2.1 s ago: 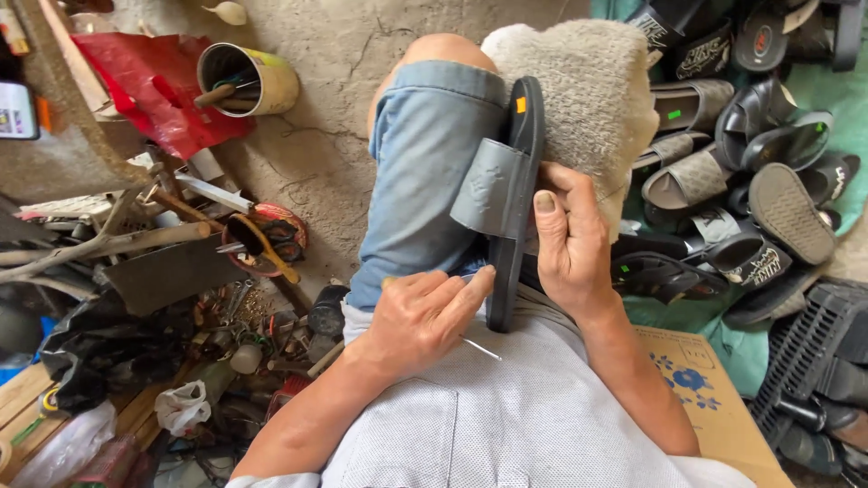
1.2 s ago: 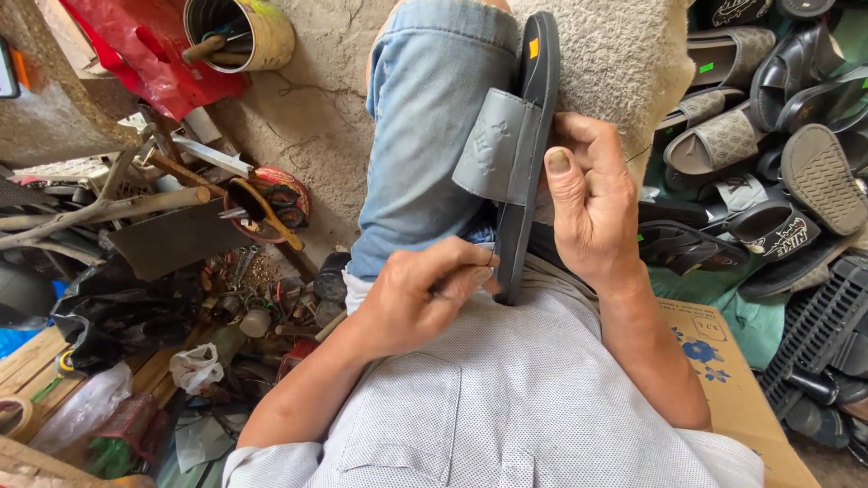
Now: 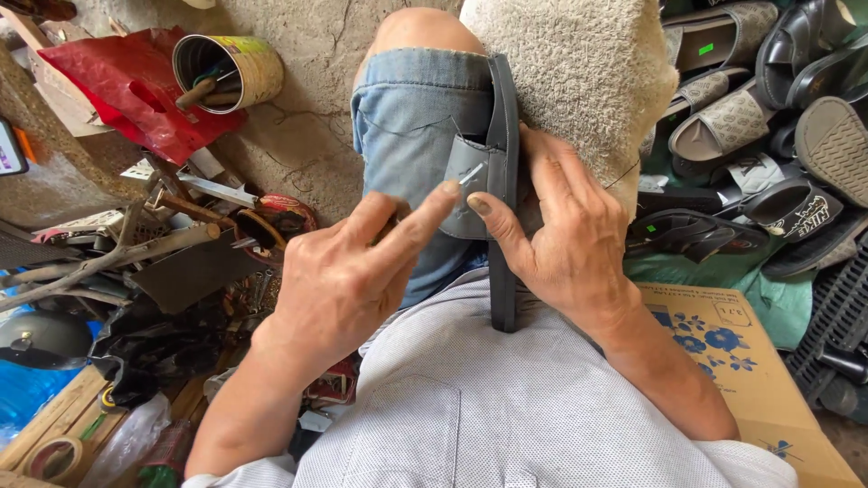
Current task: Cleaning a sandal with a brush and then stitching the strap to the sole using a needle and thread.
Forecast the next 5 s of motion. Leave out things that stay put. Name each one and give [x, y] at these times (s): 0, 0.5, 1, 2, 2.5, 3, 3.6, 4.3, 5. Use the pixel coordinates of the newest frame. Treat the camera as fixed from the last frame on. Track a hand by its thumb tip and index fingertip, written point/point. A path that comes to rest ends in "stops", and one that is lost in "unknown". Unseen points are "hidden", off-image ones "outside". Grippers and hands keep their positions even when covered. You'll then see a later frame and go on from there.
black slide sandal with grey strap: [495, 190] [496, 176] [500, 173] [499, 169] [509, 171] [516, 163] [524, 187] [513, 185] [486, 180]
stitching awl with metal needle: [423, 209] [430, 200] [424, 194] [420, 194] [429, 183] [442, 176] [456, 161] [464, 147] [436, 148]
thin black thread: [617, 179] [617, 179] [617, 179] [617, 179] [617, 179] [617, 179] [674, 166] [533, 170] [468, 132]
left hand: [408, 231]/[446, 184] [411, 228]/[462, 171] [414, 222]/[470, 159] [404, 221]/[472, 155] [426, 204]/[497, 149] [432, 195]/[510, 146] [441, 163]/[452, 155] [470, 150]/[440, 160] [459, 140]/[405, 159]
right hand: [475, 196]/[518, 129] [480, 186]/[516, 125] [472, 198]/[517, 150] [472, 188]/[518, 135] [487, 189]/[516, 176] [492, 189]/[526, 150] [704, 144]/[699, 142] [570, 183]/[565, 170] [537, 169]/[468, 121]

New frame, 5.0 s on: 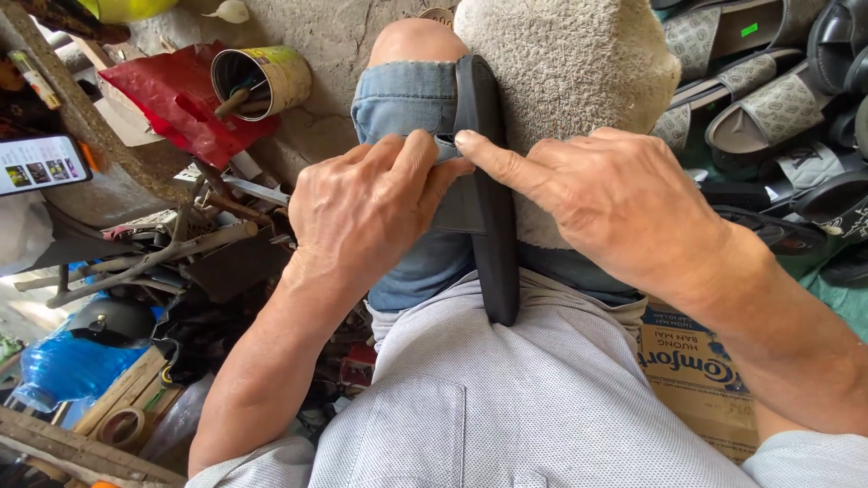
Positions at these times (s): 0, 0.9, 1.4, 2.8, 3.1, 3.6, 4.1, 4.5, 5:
stitching awl with metal needle: [439, 161] [376, 188] [435, 201] [415, 334] [439, 325] [443, 342] [452, 321] [404, 302] [420, 223]
thin black thread: [475, 142] [547, 240] [527, 205] [529, 231] [528, 267] [525, 180] [521, 192] [535, 190] [521, 160]
left hand: [463, 152]/[409, 174] [415, 188]/[366, 204] [424, 181]/[445, 149] [452, 291]/[467, 274] [436, 297]/[469, 258] [446, 295]/[466, 259] [440, 273]/[463, 243] [411, 268]/[429, 239] [406, 244]/[449, 197]
right hand: [544, 177]/[468, 134] [557, 234]/[569, 264] [617, 284]/[579, 293] [565, 269]/[554, 258] [556, 292]/[553, 288] [531, 208]/[516, 161] [541, 204]/[507, 191] [524, 223]/[512, 184] [470, 221]/[513, 147]

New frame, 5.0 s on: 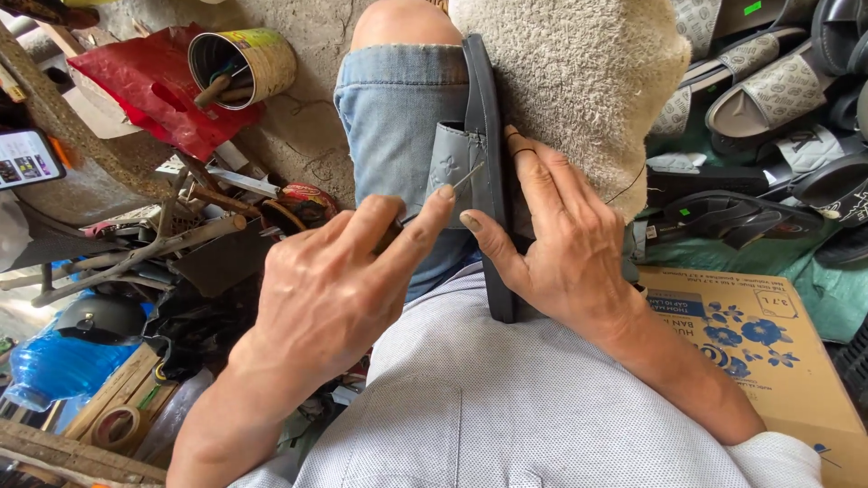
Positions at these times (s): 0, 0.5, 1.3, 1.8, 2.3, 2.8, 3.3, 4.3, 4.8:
black slide sandal with grey strap: [483, 176] [484, 168] [489, 170] [494, 169] [496, 169] [498, 167] [497, 169] [498, 169] [482, 174]
stitching awl with metal needle: [414, 217] [410, 209] [422, 197] [423, 188] [421, 179] [424, 171] [434, 170] [443, 167] [414, 177]
thin black thread: [521, 146] [521, 144] [520, 147] [523, 150] [526, 155] [530, 156] [530, 157] [534, 159] [516, 159]
left hand: [399, 239]/[445, 188] [403, 232]/[448, 175] [423, 216]/[470, 151] [427, 204]/[485, 147] [424, 189]/[493, 146] [435, 188]/[498, 141] [435, 173]/[497, 136] [446, 173]/[504, 129] [415, 186]/[474, 159]
right hand: [467, 214]/[514, 133] [450, 223]/[518, 134] [489, 215]/[509, 149] [485, 222]/[516, 147] [487, 224]/[516, 146] [488, 222]/[521, 146] [487, 219]/[522, 145] [484, 221]/[525, 144] [491, 218]/[519, 143]

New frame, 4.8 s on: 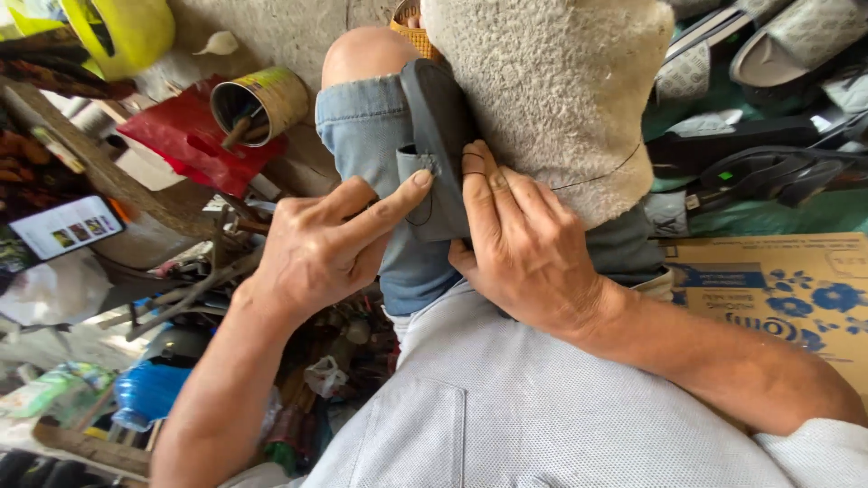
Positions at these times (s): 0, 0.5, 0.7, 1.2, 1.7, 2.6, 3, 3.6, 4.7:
stitching awl with metal needle: [374, 206] [392, 199] [399, 196] [418, 188] [423, 181] [423, 178] [421, 182] [421, 190] [424, 195]
left hand: [382, 213]/[426, 178] [381, 221]/[429, 174] [384, 223]/[431, 174] [419, 195]/[402, 188] [438, 175]/[397, 206] [438, 172]/[387, 216] [418, 190]/[392, 209] [392, 209]/[412, 168] [401, 223]/[415, 189]

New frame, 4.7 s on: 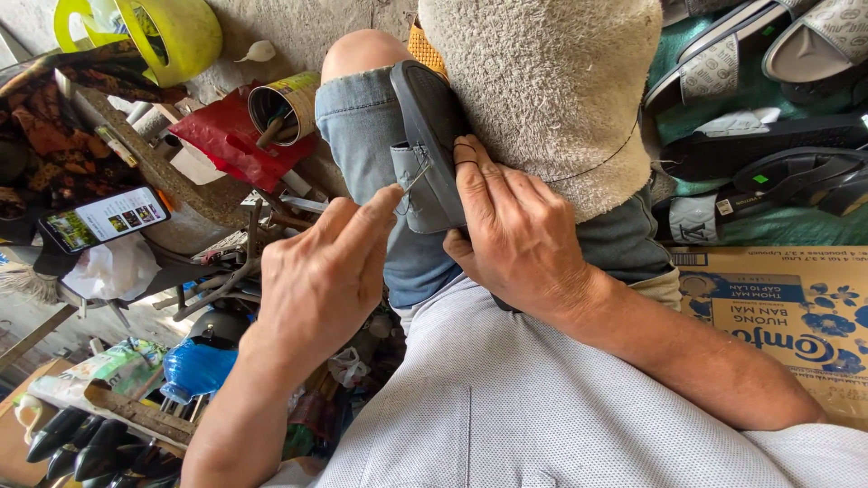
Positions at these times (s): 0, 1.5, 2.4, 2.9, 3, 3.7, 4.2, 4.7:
stitching awl with metal needle: [404, 191] [390, 187] [367, 207] [375, 190] [373, 188] [374, 188] [371, 189] [362, 186]
left hand: [383, 218]/[393, 186] [432, 169]/[365, 210] [368, 209]/[406, 173] [372, 194]/[422, 159] [371, 190]/[422, 158] [389, 181]/[422, 145] [384, 187]/[424, 143] [373, 192]/[410, 149]
right hand: [459, 222]/[463, 142] [455, 221]/[464, 142] [459, 226]/[458, 149] [455, 220]/[465, 148] [456, 220]/[464, 144] [450, 223]/[460, 141] [447, 222]/[459, 141] [441, 218]/[456, 137]

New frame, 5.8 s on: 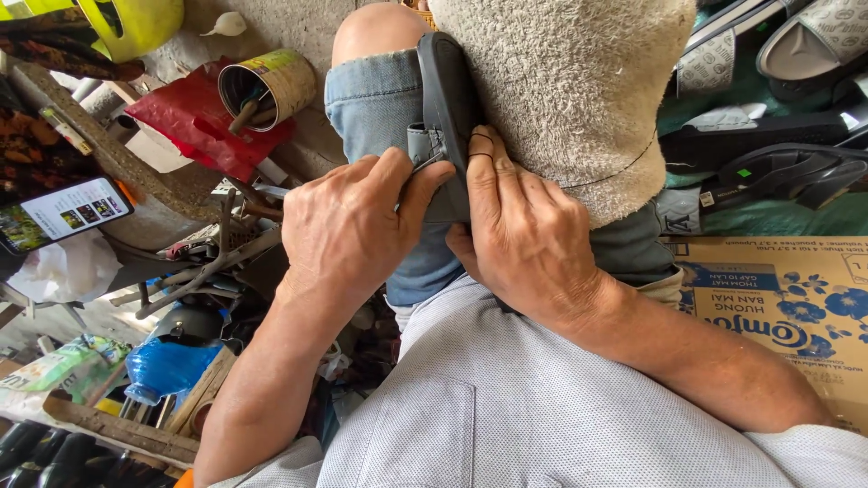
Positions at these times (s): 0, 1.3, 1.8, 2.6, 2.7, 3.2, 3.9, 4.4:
black slide sandal with grey strap: [453, 160] [464, 174] [462, 177] [467, 181] [473, 176] [536, 156] [567, 139] [542, 147]
stitching awl with metal needle: [412, 172] [377, 242] [384, 254] [371, 257] [365, 267] [411, 287] [438, 304] [436, 288]
thin black thread: [481, 146] [505, 150] [515, 158] [605, 181] [608, 183] hidden hidden hidden
left hand: [441, 160]/[390, 193] [421, 221]/[387, 157] [441, 237]/[401, 163] [406, 240]/[409, 233] [406, 243]/[412, 239] [457, 268]/[447, 212] [502, 295]/[481, 220] [490, 286]/[455, 195]
right hand: [464, 213]/[482, 131] [478, 217]/[498, 139] [476, 220]/[500, 146] [474, 240]/[503, 159] [483, 234]/[502, 157] [590, 189]/[570, 168] [610, 174]/[580, 161] [600, 177]/[583, 158]

